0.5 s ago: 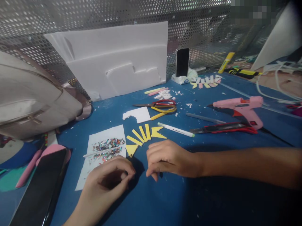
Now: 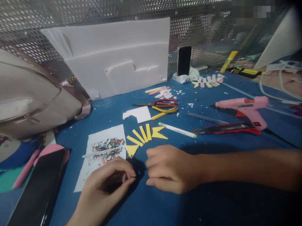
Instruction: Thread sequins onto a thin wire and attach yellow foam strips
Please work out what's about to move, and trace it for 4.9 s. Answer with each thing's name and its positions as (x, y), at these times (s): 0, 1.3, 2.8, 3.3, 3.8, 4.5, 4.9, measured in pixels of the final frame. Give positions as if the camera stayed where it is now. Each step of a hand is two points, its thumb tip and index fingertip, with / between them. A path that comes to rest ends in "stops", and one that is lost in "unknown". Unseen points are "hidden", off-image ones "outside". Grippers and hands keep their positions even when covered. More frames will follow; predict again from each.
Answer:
thin wire: (138, 176) (144, 182) hidden hidden hidden hidden hidden
left hand: (131, 177)/(133, 179) (137, 183)/(142, 185) (140, 196)/(148, 196) (141, 207)/(150, 202) (134, 182)/(140, 185) (123, 164)/(126, 158) (122, 163)/(124, 159)
right hand: (148, 184)/(167, 181) (153, 216)/(170, 195) (149, 196)/(162, 193) (149, 185)/(153, 187) (146, 180)/(143, 177) (150, 183)/(152, 184) (151, 184)/(152, 185)

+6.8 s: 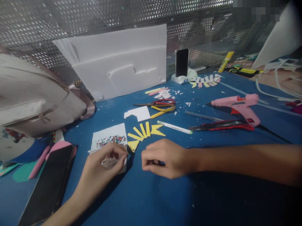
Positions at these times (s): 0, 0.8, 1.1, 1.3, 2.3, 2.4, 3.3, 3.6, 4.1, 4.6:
thin wire: (135, 154) (141, 167) (141, 167) (142, 167) (141, 165) stops
left hand: (125, 156)/(124, 158) (137, 170)/(136, 169) (137, 169)/(136, 168) (137, 170)/(136, 169) (136, 168)/(137, 167) (136, 168)/(137, 167) (135, 168)/(136, 170) stops
right hand: (147, 170)/(150, 171) (149, 166)/(151, 169) (149, 165)/(150, 168) (148, 166)/(150, 167) (150, 165)/(151, 167) stops

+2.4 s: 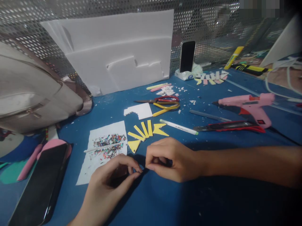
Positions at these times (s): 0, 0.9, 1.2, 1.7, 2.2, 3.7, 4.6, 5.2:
left hand: (138, 171)/(139, 172) (137, 171)/(138, 174) (136, 170)/(139, 175) (135, 171)/(139, 175) (135, 170)/(140, 174) outside (136, 176)/(142, 179) (125, 158)/(131, 155)
right hand: (154, 169)/(155, 171) (154, 167)/(154, 171) (154, 167)/(154, 171) (154, 168)/(155, 170) (154, 167)/(154, 170) (151, 164)/(152, 163) (147, 178)/(147, 174) (147, 176)/(147, 175)

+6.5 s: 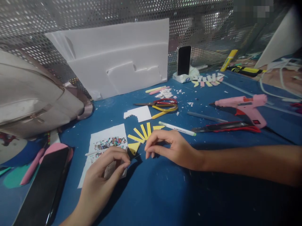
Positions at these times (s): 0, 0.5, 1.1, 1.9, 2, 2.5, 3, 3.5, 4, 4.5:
thin wire: (135, 158) (135, 157) (135, 158) (139, 162) (140, 164) (141, 169) hidden hidden hidden hidden
left hand: (126, 160)/(127, 166) (125, 159)/(127, 164) (125, 160)/(127, 165) (130, 163)/(132, 167) (132, 165)/(134, 168) (137, 168)/(139, 172) (136, 174)/(138, 178) (136, 182)/(142, 191) (137, 178)/(141, 184) (104, 152)/(106, 151)
right hand: (148, 150)/(147, 152) (149, 149)/(147, 152) (149, 151)/(147, 153) (146, 158)/(146, 163) (145, 160)/(144, 165) (144, 170)/(142, 170) (150, 160)/(148, 161) (157, 155)/(154, 157) (147, 181)/(146, 178) (146, 173)/(146, 174)

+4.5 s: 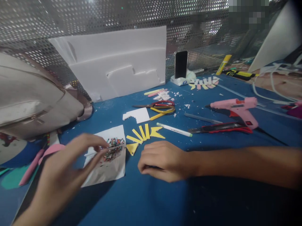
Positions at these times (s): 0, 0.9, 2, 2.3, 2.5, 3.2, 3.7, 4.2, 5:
left hand: (104, 151)/(107, 150) (104, 152)/(106, 157) (99, 153)/(104, 156) (102, 154)/(106, 158) (101, 154)/(105, 157) (101, 155)/(102, 156) (143, 165)/(139, 169) (144, 158)/(137, 162) (137, 160)/(136, 161)
right hand: (145, 172)/(145, 173) (145, 174)/(145, 175) (145, 174)/(145, 177) (145, 174)/(145, 177) (145, 174)/(145, 175) (145, 174)/(145, 175) (147, 147)/(147, 148) (147, 148)/(147, 149) (150, 154)/(154, 156)

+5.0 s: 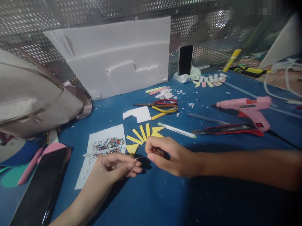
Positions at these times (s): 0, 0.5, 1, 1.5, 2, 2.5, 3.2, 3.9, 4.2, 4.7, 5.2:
thin wire: (141, 158) (142, 157) (143, 161) (142, 161) (142, 161) (142, 166) (143, 171) (141, 169) (139, 166) (142, 159) (141, 158)
left hand: (136, 164)/(135, 164) (136, 166)/(134, 165) (137, 166)/(133, 166) (136, 164)/(133, 167) (136, 166)/(133, 167) (136, 166)/(135, 166) (143, 175)/(139, 179) (144, 173)/(140, 176) (139, 163)/(135, 169) (134, 160)/(138, 150) (134, 166)/(135, 145)
right hand: (149, 158)/(155, 160) (152, 157)/(161, 164) (153, 164)/(163, 169) (152, 163)/(162, 168) (151, 166)/(159, 169) (150, 169)/(161, 169) (148, 168)/(149, 171) (148, 167)/(145, 166) (142, 166)/(144, 169) (149, 153)/(152, 163) (149, 155)/(152, 165)

